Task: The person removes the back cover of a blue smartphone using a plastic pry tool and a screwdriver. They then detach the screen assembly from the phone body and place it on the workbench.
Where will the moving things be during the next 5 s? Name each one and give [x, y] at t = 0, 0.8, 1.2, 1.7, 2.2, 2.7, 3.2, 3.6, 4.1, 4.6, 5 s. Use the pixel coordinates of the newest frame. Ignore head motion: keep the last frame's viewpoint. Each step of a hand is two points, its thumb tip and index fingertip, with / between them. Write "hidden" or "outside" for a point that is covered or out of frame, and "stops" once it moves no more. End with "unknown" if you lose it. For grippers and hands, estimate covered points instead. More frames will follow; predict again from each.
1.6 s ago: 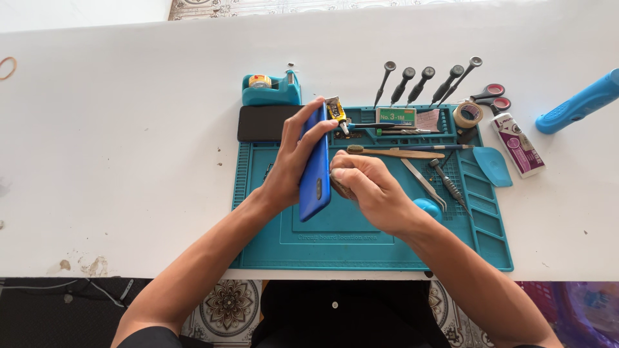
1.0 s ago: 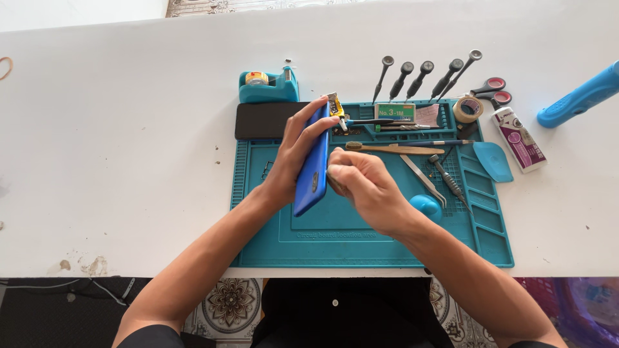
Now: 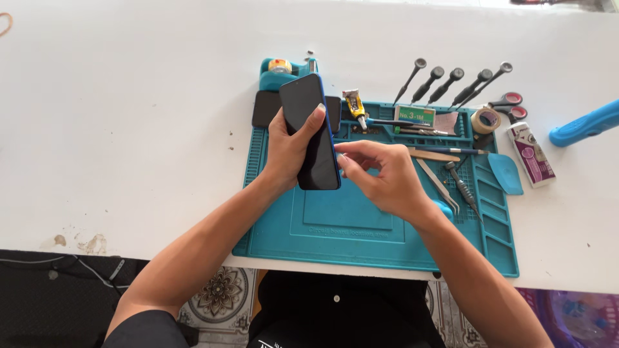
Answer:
smartphone body with black screen: [310, 132] [323, 146] [330, 151] [339, 161] [345, 169] [337, 163] [338, 163] [369, 198] [311, 129] [318, 121] [314, 120]
blue phone back cover: [315, 132] [326, 146] [332, 151] [340, 161] [347, 169] [340, 163] [341, 163] [371, 196] [316, 129] [325, 119] [319, 115]
left hand: [319, 110]/[317, 111] [334, 120]/[333, 123] [343, 130]/[342, 127] [354, 143]/[352, 136] [360, 153]/[358, 145] [351, 140]/[350, 138] [354, 145]/[352, 138] [382, 199]/[378, 175] [331, 116]/[312, 101] [352, 134]/[306, 96] [332, 117]/[310, 107]
right hand: [342, 162]/[335, 146] [350, 153]/[341, 151] [358, 148]/[347, 138] [374, 135]/[362, 124] [379, 141]/[363, 125] [366, 148]/[353, 133] [371, 146]/[357, 138] [371, 144]/[356, 139] [350, 181]/[329, 155] [348, 167]/[343, 153] [355, 150]/[344, 133]

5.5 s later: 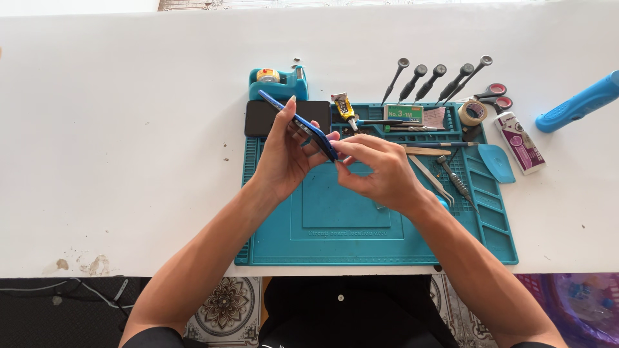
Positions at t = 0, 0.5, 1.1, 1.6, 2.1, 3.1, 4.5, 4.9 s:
smartphone body with black screen: [300, 129] [299, 127] [329, 169] [333, 180] [337, 184] [333, 199] [340, 199] [340, 198]
blue phone back cover: [300, 123] [299, 126] [325, 168] [330, 179] [334, 184] [331, 199] [338, 199] [338, 198]
left hand: [287, 103]/[309, 127] [302, 110]/[319, 106] [326, 141]/[346, 151] [337, 151]/[345, 158] [339, 157]/[349, 161] [330, 171]/[350, 177] [340, 168]/[355, 173] [338, 166]/[359, 169]
right hand: [337, 166]/[328, 143] [342, 165]/[335, 148] [351, 158]/[358, 96] [353, 151]/[347, 110] [361, 146]/[351, 119] [353, 155]/[350, 143] [366, 151]/[357, 139] [363, 146]/[355, 137]

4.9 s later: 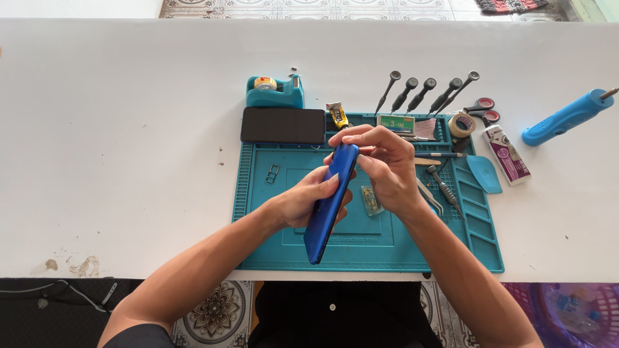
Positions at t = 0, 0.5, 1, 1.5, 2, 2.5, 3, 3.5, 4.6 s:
smartphone body with black screen: [333, 204] [334, 204] [338, 196] [342, 189] [301, 151] [312, 154] [318, 155] [322, 154] [331, 164]
blue phone back cover: [331, 204] [332, 204] [337, 196] [342, 189] [301, 151] [313, 154] [319, 155] [323, 154] [334, 162]
left hand: [331, 172]/[352, 176] [333, 180]/[342, 183] [346, 192]/[347, 176] [350, 177]/[359, 167] [251, 109]/[293, 102] [286, 114]/[298, 112] [298, 125]/[310, 133] [311, 134]/[316, 139] [326, 139]/[330, 144]
right hand: [356, 153]/[348, 145] [360, 158]/[350, 149] [377, 159]/[362, 159] [371, 143]/[349, 128] [322, 198]/[321, 144] [332, 185]/[319, 153] [329, 174]/[323, 149] [331, 175]/[327, 149] [335, 169]/[334, 149]

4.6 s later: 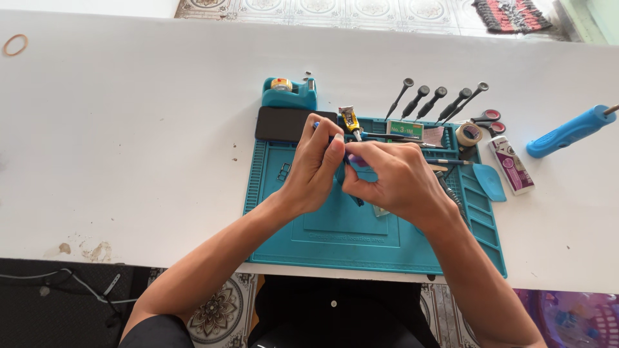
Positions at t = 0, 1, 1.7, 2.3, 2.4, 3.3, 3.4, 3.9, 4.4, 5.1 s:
smartphone body with black screen: [341, 164] [337, 158] [328, 148] [337, 150] [337, 151] [328, 141] [330, 143] [322, 143] [336, 137] [304, 138]
blue phone back cover: [344, 162] [341, 154] [330, 148] [341, 150] [341, 150] [328, 141] [330, 143] [324, 142] [339, 136] [373, 140]
clear plastic pry tool: [380, 210] [380, 210] [375, 191] [368, 193] stops
left hand: [338, 139]/[340, 145] [346, 163]/[312, 102] [355, 176]/[332, 116] [365, 183]/[341, 130] [365, 184]/[338, 131] [328, 134]/[349, 131] [326, 137]/[348, 132] [340, 157]/[333, 127] [358, 155]/[326, 102] [295, 115]/[317, 125]
right hand: [345, 169]/[346, 150] [343, 142]/[341, 136] [382, 193]/[383, 179] [371, 215]/[383, 185] [367, 214]/[375, 184] [331, 204]/[353, 147] [328, 205]/[359, 155] [336, 204]/[343, 169] [359, 192]/[358, 177] [382, 211]/[412, 212]

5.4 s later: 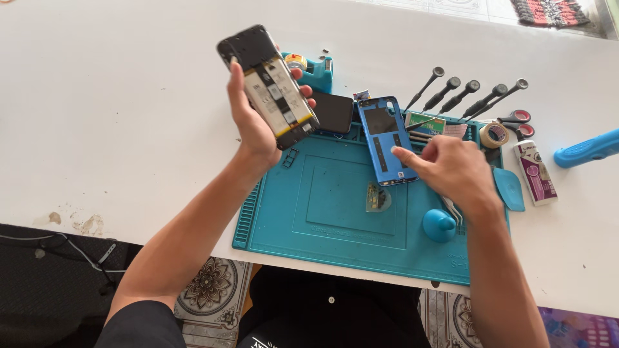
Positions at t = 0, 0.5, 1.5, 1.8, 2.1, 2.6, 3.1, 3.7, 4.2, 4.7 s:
smartphone body with black screen: [268, 87] [273, 89] [315, 116] [322, 125] [289, 99] [285, 94] [299, 106] [315, 123] [324, 133] [326, 138]
blue phone back cover: [387, 141] [390, 144] [362, 164] [357, 174] [316, 149] [302, 138] [312, 150] [328, 167] [334, 175] [340, 180]
left hand: [232, 71]/[280, 55] [245, 69]/[291, 61] [342, 134]/[332, 112] [346, 141]/[345, 120] [301, 102]/[313, 71] [284, 80]/[312, 70] [312, 101]/[326, 99] [337, 124]/[341, 116] [341, 137]/[347, 119] [346, 144]/[348, 128]
right hand: [398, 157]/[428, 168] [414, 151]/[419, 157] [382, 172]/[383, 182] [373, 187]/[377, 191] [378, 176]/[377, 172] [365, 115]/[356, 111] [366, 104]/[355, 107] [364, 136]/[364, 135] [367, 152]/[364, 153] [355, 156]/[351, 157]

